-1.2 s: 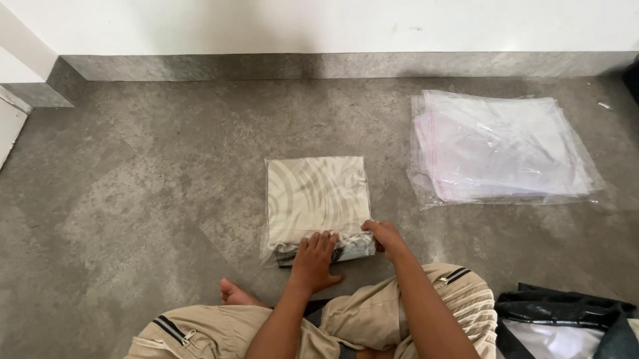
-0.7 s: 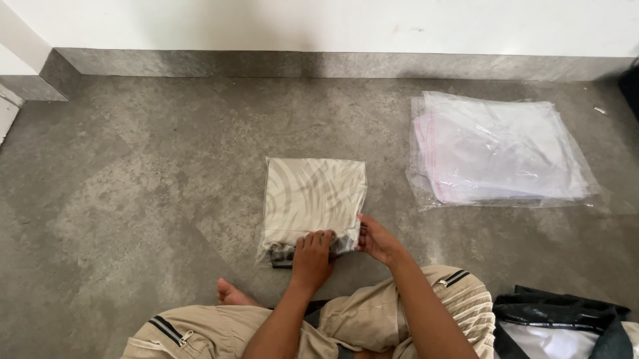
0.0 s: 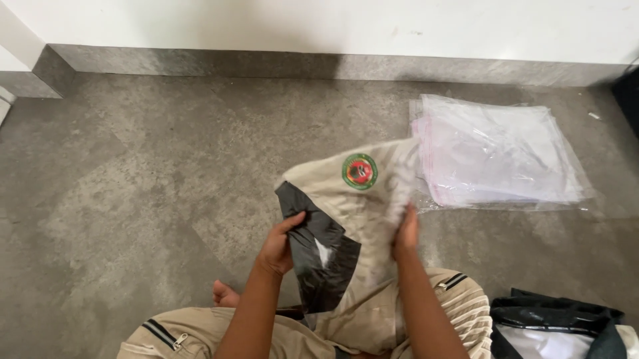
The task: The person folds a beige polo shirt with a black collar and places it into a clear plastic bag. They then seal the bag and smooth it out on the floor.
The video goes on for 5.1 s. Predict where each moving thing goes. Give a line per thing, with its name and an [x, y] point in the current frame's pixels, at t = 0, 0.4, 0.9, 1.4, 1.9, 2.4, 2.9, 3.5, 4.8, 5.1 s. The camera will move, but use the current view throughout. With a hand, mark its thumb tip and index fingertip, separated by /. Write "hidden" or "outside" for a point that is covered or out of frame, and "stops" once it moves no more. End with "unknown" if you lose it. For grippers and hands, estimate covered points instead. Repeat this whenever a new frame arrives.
beige polo shirt in clear plastic bag: [347, 231] [324, 235] [326, 236] [332, 219] [324, 219] [321, 209] [312, 206] [316, 224] [321, 238] [321, 237]
left hand: [303, 219]/[312, 217] [278, 223]/[259, 233] [289, 245]/[270, 244] [279, 229]/[272, 232] [273, 235]/[246, 241] [291, 240]/[285, 247] [278, 233]/[267, 232] [274, 231]/[254, 227] [278, 227]/[258, 224] [276, 212]/[253, 212]
right hand: [408, 202]/[399, 202] [371, 220]/[383, 221] [374, 223]/[383, 224] [372, 224]/[382, 227] [374, 223]/[383, 225] [382, 217]/[389, 212] [368, 222]/[376, 215] [358, 230]/[375, 218] [364, 221]/[374, 216] [358, 209]/[370, 202]

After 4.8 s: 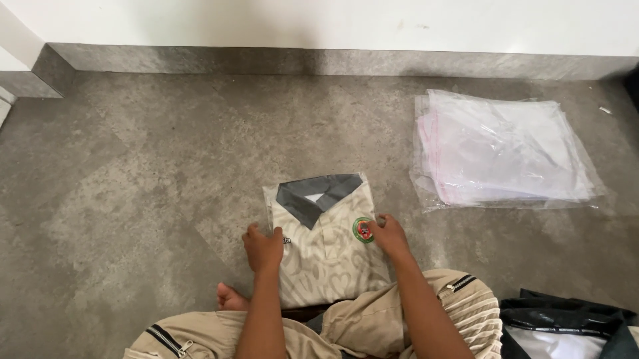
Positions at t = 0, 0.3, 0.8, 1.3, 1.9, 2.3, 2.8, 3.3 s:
left hand: [280, 230]/[260, 226] [278, 215]/[255, 214] [285, 209]/[279, 210] [285, 210]/[271, 208] [290, 208]/[279, 209] [302, 228]/[277, 212] [288, 226]/[278, 216] [289, 230]/[281, 217]
right hand: [368, 222]/[378, 216] [362, 210]/[374, 203] [355, 209]/[362, 203] [354, 211]/[362, 203] [356, 214]/[361, 202] [353, 233]/[370, 206] [356, 225]/[369, 205] [357, 227]/[366, 209]

